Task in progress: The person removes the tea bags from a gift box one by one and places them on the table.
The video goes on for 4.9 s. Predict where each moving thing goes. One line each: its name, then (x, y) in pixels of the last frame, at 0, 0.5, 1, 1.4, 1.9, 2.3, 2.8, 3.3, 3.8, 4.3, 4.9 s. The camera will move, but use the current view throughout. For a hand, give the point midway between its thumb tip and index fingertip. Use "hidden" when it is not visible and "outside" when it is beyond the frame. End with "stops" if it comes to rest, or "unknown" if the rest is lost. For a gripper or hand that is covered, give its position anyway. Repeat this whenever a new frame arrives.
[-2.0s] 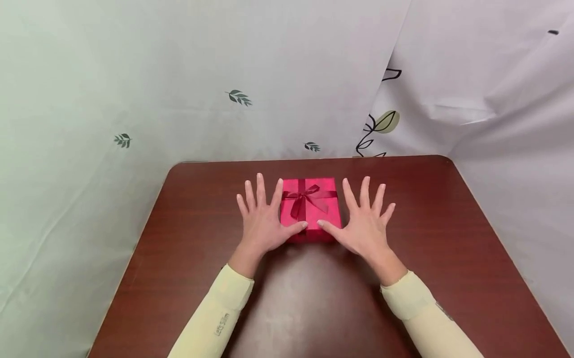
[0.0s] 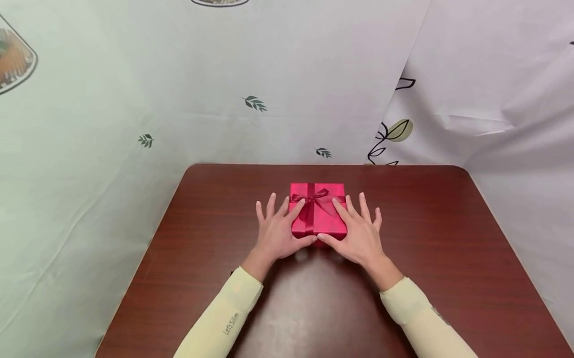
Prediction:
red gift box lid with ribbon bow: (318, 209) (319, 207) (319, 204) (314, 201) (297, 201) (282, 201) (264, 204) (246, 205) (232, 206) (225, 206) (222, 210)
left hand: (305, 219) (305, 217) (305, 215) (298, 213) (282, 212) (267, 212) (248, 216) (230, 219) (216, 221) (206, 220) (204, 223)

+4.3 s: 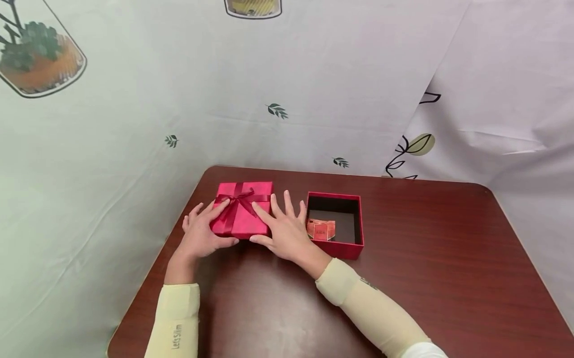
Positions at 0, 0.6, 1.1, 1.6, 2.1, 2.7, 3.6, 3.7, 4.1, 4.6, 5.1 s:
red gift box lid with ribbon bow: (244, 209) (241, 212) (241, 217) (242, 219) stops
left hand: (225, 221) (222, 224) (223, 228) (226, 230) (227, 232) (228, 233) (230, 222) (231, 220) (234, 212) (246, 208) (267, 207)

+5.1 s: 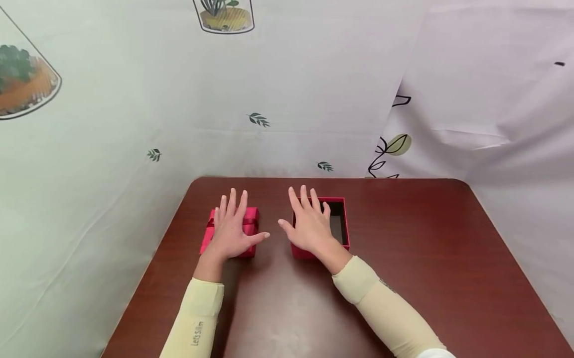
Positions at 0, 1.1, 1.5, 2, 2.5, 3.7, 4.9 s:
orange-red and dark green tea bag packet: (306, 233) (306, 233) (306, 233) (306, 233) (308, 232) (313, 226) (333, 215)
left hand: (252, 214) (298, 220) (302, 224) stops
right hand: (279, 206) (306, 210) (309, 215) (310, 225) (309, 227) (310, 224) (333, 209)

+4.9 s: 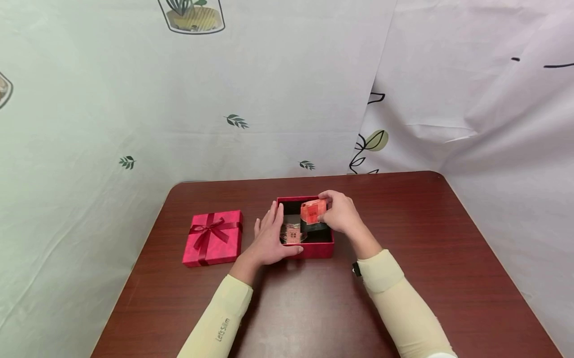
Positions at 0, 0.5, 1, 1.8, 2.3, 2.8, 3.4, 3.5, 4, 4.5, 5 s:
orange-red and dark green tea bag packet: (314, 215) (322, 213) (330, 211) (341, 209) (349, 210) (353, 214) stops
right hand: (316, 208) (324, 206) (331, 205) (345, 205) (353, 205) (358, 210) (357, 214) stops

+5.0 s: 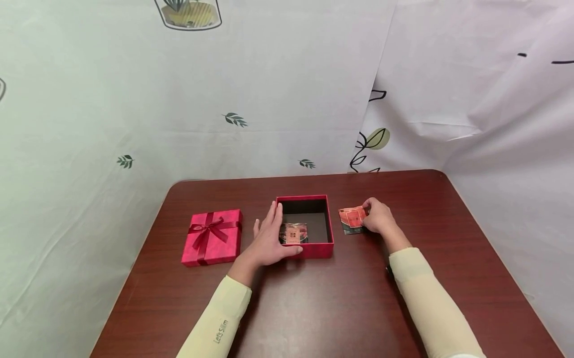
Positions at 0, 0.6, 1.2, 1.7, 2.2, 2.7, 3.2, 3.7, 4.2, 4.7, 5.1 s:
right hand: (362, 216) (361, 209) (352, 202) (343, 201) (333, 203) (321, 208) (309, 217) (298, 228) (294, 230) stops

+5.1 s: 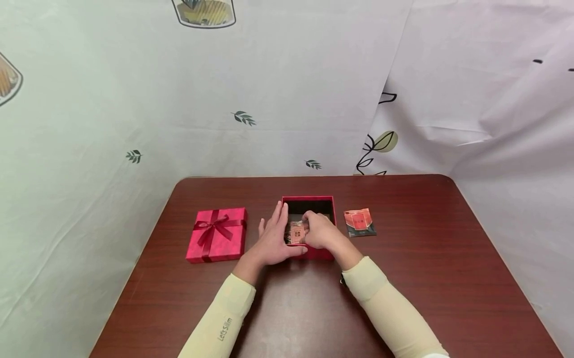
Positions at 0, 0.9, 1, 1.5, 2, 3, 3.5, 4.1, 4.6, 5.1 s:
patterned tea bag packet with peach label: (298, 232) (297, 230) (297, 230) (297, 229) (299, 226) (311, 220) (320, 217) (331, 213) (339, 212) (347, 212)
right hand: (297, 233) (299, 227) (299, 227) (297, 229) (299, 224) (313, 219) (324, 214) (337, 211) (346, 211) (355, 210)

